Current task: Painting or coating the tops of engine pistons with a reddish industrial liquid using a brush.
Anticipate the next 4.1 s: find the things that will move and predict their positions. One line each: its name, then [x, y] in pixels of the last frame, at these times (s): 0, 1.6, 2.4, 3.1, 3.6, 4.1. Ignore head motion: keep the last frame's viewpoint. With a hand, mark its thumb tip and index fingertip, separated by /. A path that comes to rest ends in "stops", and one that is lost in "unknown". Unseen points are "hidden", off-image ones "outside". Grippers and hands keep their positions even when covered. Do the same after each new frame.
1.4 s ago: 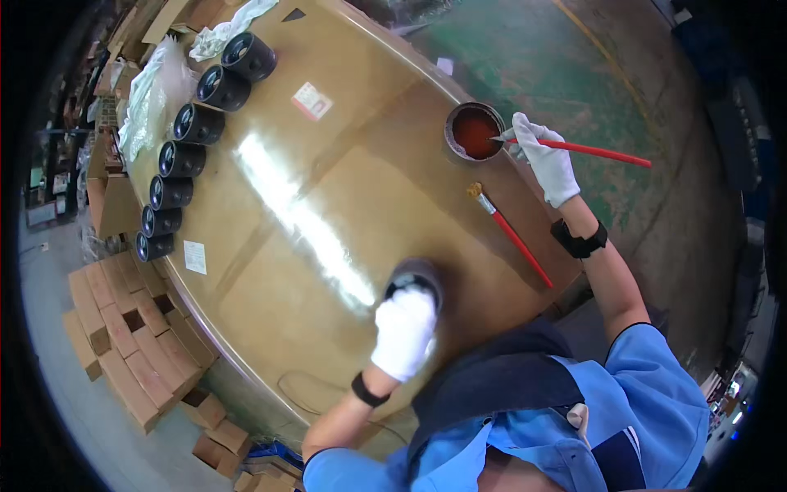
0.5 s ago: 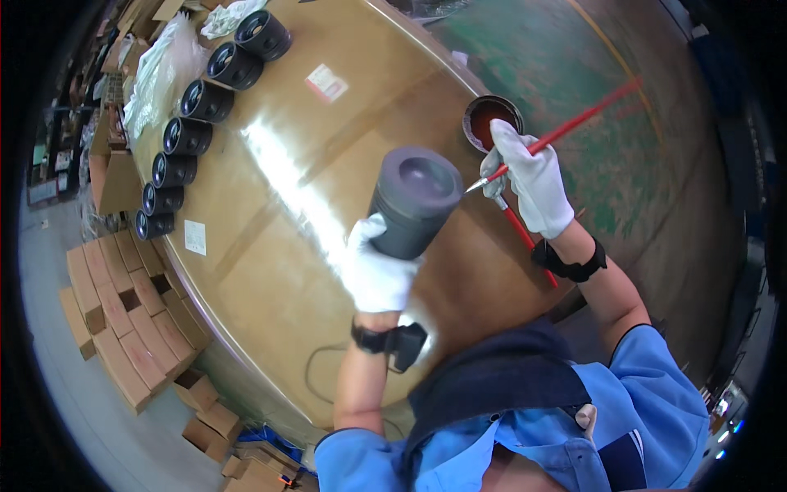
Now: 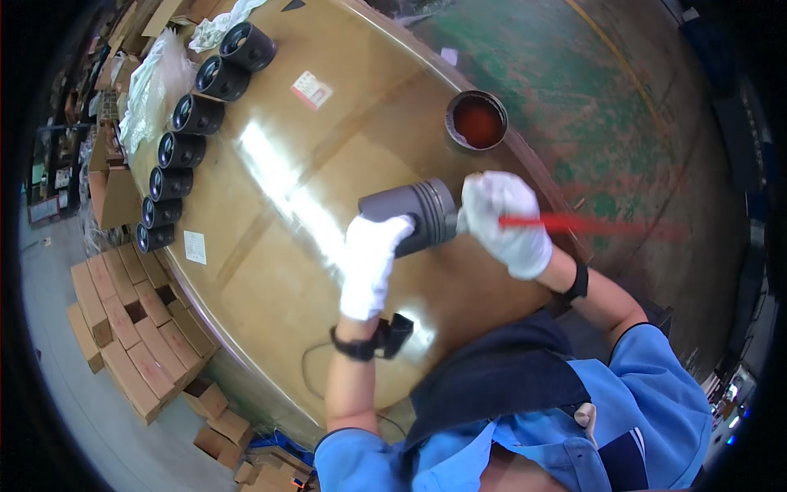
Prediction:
red-handled paintbrush: [566, 224] [504, 276] [503, 319] stops
dark grey piston: [408, 218] [287, 12] stops
dark grey piston: hidden hidden hidden [553, 409] [547, 390] [548, 393]
dark grey piston: hidden hidden hidden [507, 439] [480, 404] [479, 401]
dark grey piston: hidden hidden hidden [505, 434] [478, 395] [480, 398]
left hand: [405, 225]/[404, 211] [413, 379]/[411, 376] [532, 398]/[539, 391] [561, 401]/[561, 395] [545, 385]/[542, 393] [548, 385]/[544, 389]
right hand: [456, 195]/[462, 201] [500, 241]/[488, 238] [522, 401]/[521, 396] [515, 424]/[512, 421] [477, 390]/[478, 390] [475, 387]/[481, 389]

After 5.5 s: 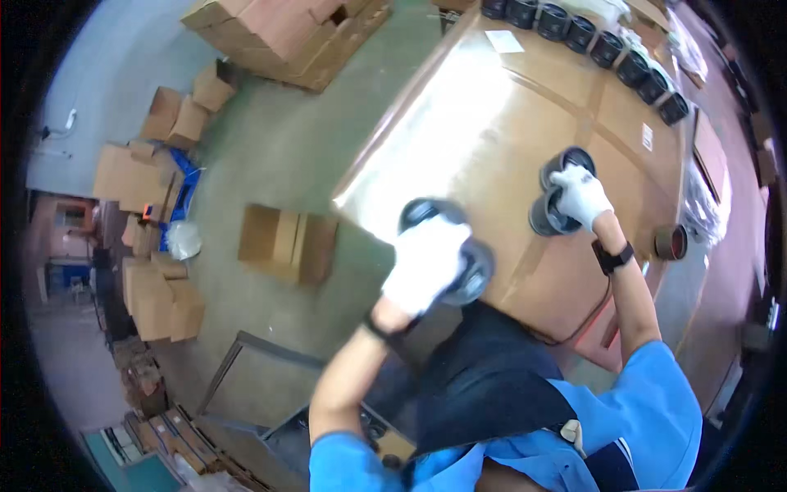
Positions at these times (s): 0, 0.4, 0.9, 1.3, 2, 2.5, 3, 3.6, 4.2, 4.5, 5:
dark grey piston: [430, 224] [483, 158] stops
dark grey piston: [465, 271] [509, 205] [502, 206] stops
dark grey piston: [360, 435] [360, 435] [360, 435] [360, 435] [366, 432] [363, 438] [368, 432] [359, 485] [355, 384] [397, 218] [409, 160]
dark grey piston: [374, 426] [374, 426] [374, 426] [374, 426] [381, 418] [379, 423] [382, 421] [375, 476] [398, 403] [429, 261] [436, 203]
dark grey piston: [343, 422] [343, 422] [343, 422] [343, 422] [344, 416] [348, 417] [348, 417] [334, 439] [559, 301] [616, 215] [613, 209]
dark grey piston: [359, 412] [359, 412] [359, 412] [359, 412] [366, 402] [366, 406] [365, 407] [369, 447] [539, 338] [594, 251] [597, 241]
left hand: [460, 256]/[464, 242] [504, 190]/[515, 163] [361, 427]/[363, 424] [378, 436]/[374, 437] [376, 420]/[368, 422] [372, 423]/[364, 428] [377, 423]/[372, 422] [372, 483]/[362, 479] [382, 397]/[376, 384] [418, 242]/[425, 228] [427, 210]/[425, 180]
right hand: [567, 198]/[558, 182] [533, 202]/[528, 188] [348, 396]/[349, 390] [350, 422]/[352, 420] [360, 406]/[358, 415] [359, 414]/[353, 411] [359, 412]/[354, 410] [363, 438]/[352, 440] [549, 327]/[541, 307] [605, 241]/[601, 223] [556, 270]/[556, 262]

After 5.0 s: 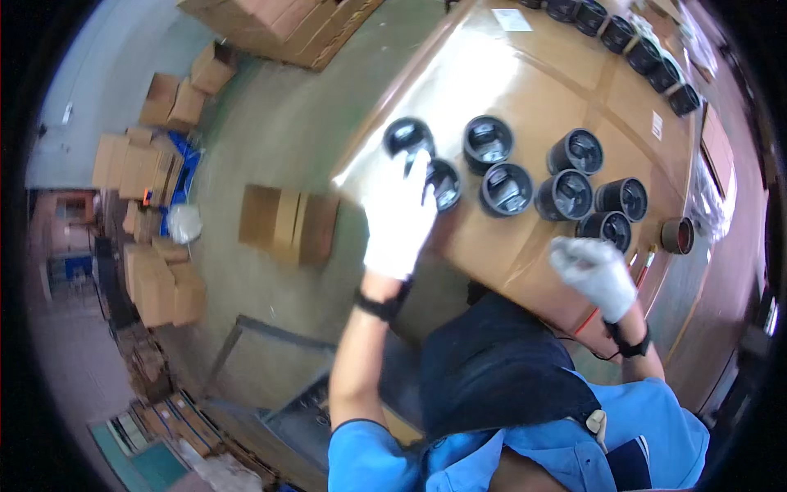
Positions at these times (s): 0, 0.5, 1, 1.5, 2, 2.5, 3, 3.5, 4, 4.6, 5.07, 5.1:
dark grey piston: [415, 449] [415, 449] [415, 449] [417, 445] [424, 444] [412, 445] [395, 465] [380, 482] [390, 389] [523, 247] stops
dark grey piston: [427, 442] [427, 442] [427, 442] [436, 434] [441, 434] [428, 433] [410, 452] [402, 477] [424, 409] [559, 284] [566, 282] [566, 282]
dark grey piston: [329, 377] [329, 377] [329, 377] [325, 375] [327, 373] [329, 374] [332, 388] [361, 416] [591, 311] [667, 209] stops
dark grey piston: [338, 374] [338, 374] [338, 374] [340, 361] [341, 358] [342, 359] [350, 379] [395, 439] [561, 348] [641, 229] [657, 233] [657, 233]
left hand: [427, 192]/[425, 160] [381, 426]/[380, 422] [431, 447]/[426, 446] [428, 442]/[420, 440] [435, 441]/[425, 438] [423, 439]/[412, 437] [409, 460]/[398, 460] [391, 483]/[386, 481] [408, 410]/[397, 402] [551, 272]/[548, 260] [539, 262]/[545, 240] [535, 262]/[544, 244]
right hand: [560, 260]/[560, 251] [381, 405]/[383, 399] [354, 390]/[354, 385] [334, 365]/[337, 374] [335, 363]/[340, 377] [331, 366]/[341, 377] [336, 381]/[341, 393] [385, 438]/[367, 432] [570, 347]/[569, 321] [653, 224]/[652, 205] [627, 277]/[632, 273] [618, 278]/[626, 270]

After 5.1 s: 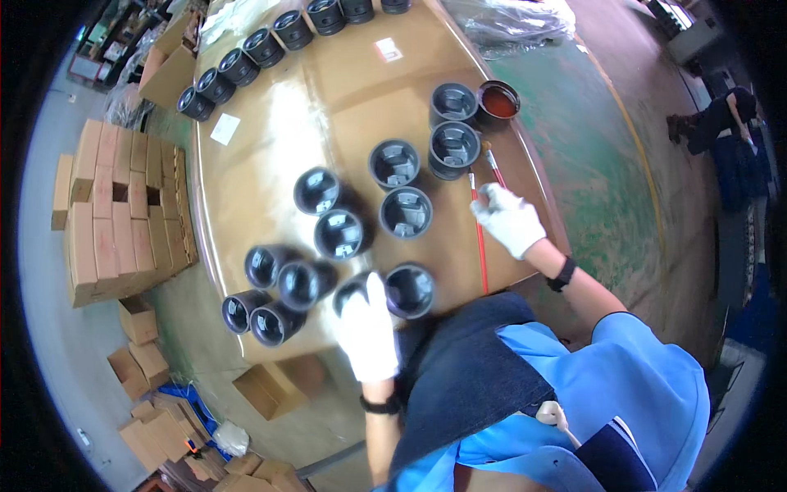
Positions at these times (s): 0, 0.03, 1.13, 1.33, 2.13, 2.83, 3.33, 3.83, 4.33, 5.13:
red-handled paintbrush: [481, 240] [482, 238] [594, 130] [566, 116] [405, 129] [443, 253] [427, 187] [439, 178] [432, 166] [559, 122]
dark grey piston: [275, 322] [275, 322] [275, 322] [275, 322] [275, 322] [275, 322] [275, 322] [275, 322] [275, 322] [286, 334]
dark grey piston: [357, 298] [357, 297] [271, 303] [261, 292] [312, 187] [316, 216] [194, 158] [197, 123] stops
left hand: [377, 298]/[365, 280] [378, 299]/[371, 280] [271, 333]/[241, 319] [259, 322]/[235, 318] [340, 217]/[307, 197] [309, 223]/[316, 214] [192, 158]/[190, 157] [204, 122]/[197, 122] [207, 228]/[202, 229] [283, 339]/[276, 328]
right hand: [480, 202]/[484, 191] [477, 210]/[480, 193] [546, 103]/[532, 111] [522, 100]/[518, 109] [378, 132]/[373, 160] [363, 229]/[374, 233] [392, 192]/[398, 215] [431, 181]/[424, 189] [422, 165]/[420, 185] [527, 102]/[520, 109]

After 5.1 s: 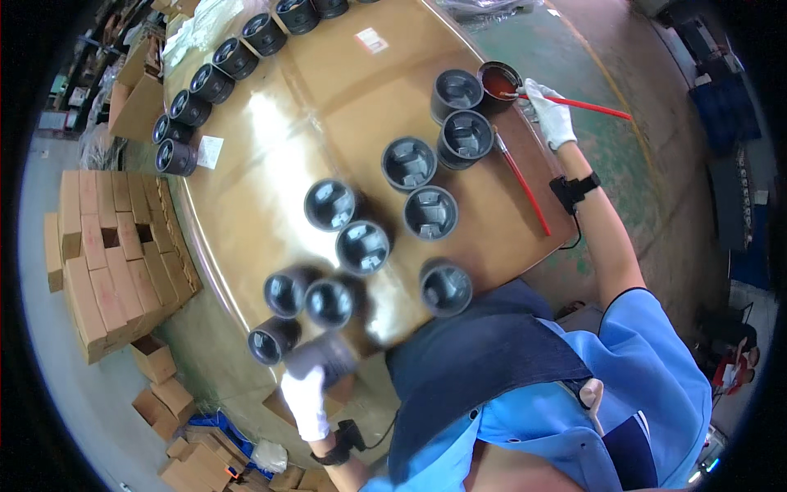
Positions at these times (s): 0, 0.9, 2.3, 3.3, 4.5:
red-handled paintbrush: [568, 103] [463, 172] [463, 266] [498, 200] [571, 105]
dark grey piston: [320, 360] [329, 237] [254, 214] [191, 130] [191, 130]
dark grey piston: [445, 288] [445, 288] [445, 288] [445, 288] [392, 225]
left hand: [318, 367]/[307, 356] [327, 260]/[324, 245] [244, 217]/[248, 207] [227, 135]/[219, 128] [400, 272]/[377, 247]
right hand: [525, 81]/[518, 89] [390, 159]/[387, 184] [373, 254]/[377, 255] [429, 181]/[433, 192] [524, 72]/[506, 83]

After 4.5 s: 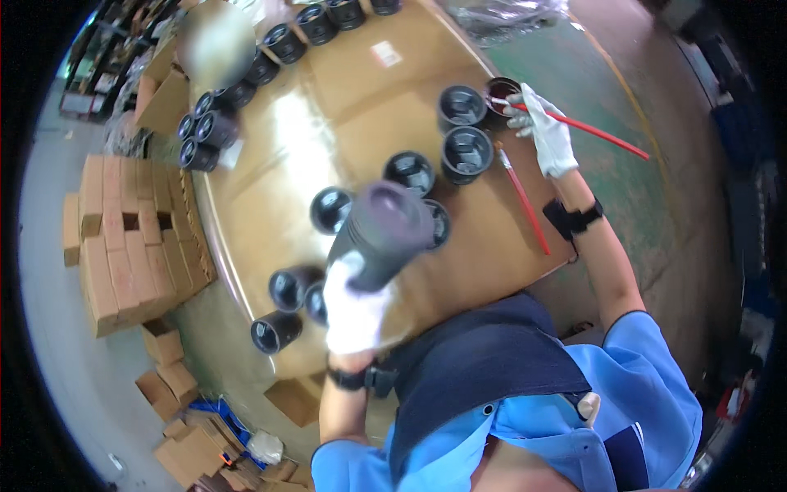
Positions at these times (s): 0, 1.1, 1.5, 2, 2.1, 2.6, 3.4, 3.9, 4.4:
red-handled paintbrush: [572, 123] [524, 227] [534, 212] [531, 188] [530, 183] [516, 177] [512, 167] [563, 140] [571, 124]
dark grey piston: [332, 210] [332, 210] [332, 210] [332, 210] [332, 210] [332, 210] [332, 210] [333, 205] [326, 189]
dark grey piston: [381, 234] [376, 232] [347, 233] [277, 162] [276, 152] [282, 151] [242, 101] [246, 94] [246, 94]
left hand: [389, 277]/[370, 252] [370, 237]/[370, 223] [333, 238]/[336, 226] [259, 155]/[271, 159] [258, 148]/[270, 151] [263, 158]/[272, 155] [256, 100]/[250, 101] [353, 203]/[340, 214] [335, 199]/[331, 195]
right hand: [525, 89]/[508, 100] [410, 202]/[425, 208] [442, 209]/[455, 222] [461, 177]/[469, 203] [462, 172]/[468, 196] [451, 168]/[454, 188] [466, 159]/[464, 174] [525, 111]/[513, 123] [535, 92]/[522, 104]

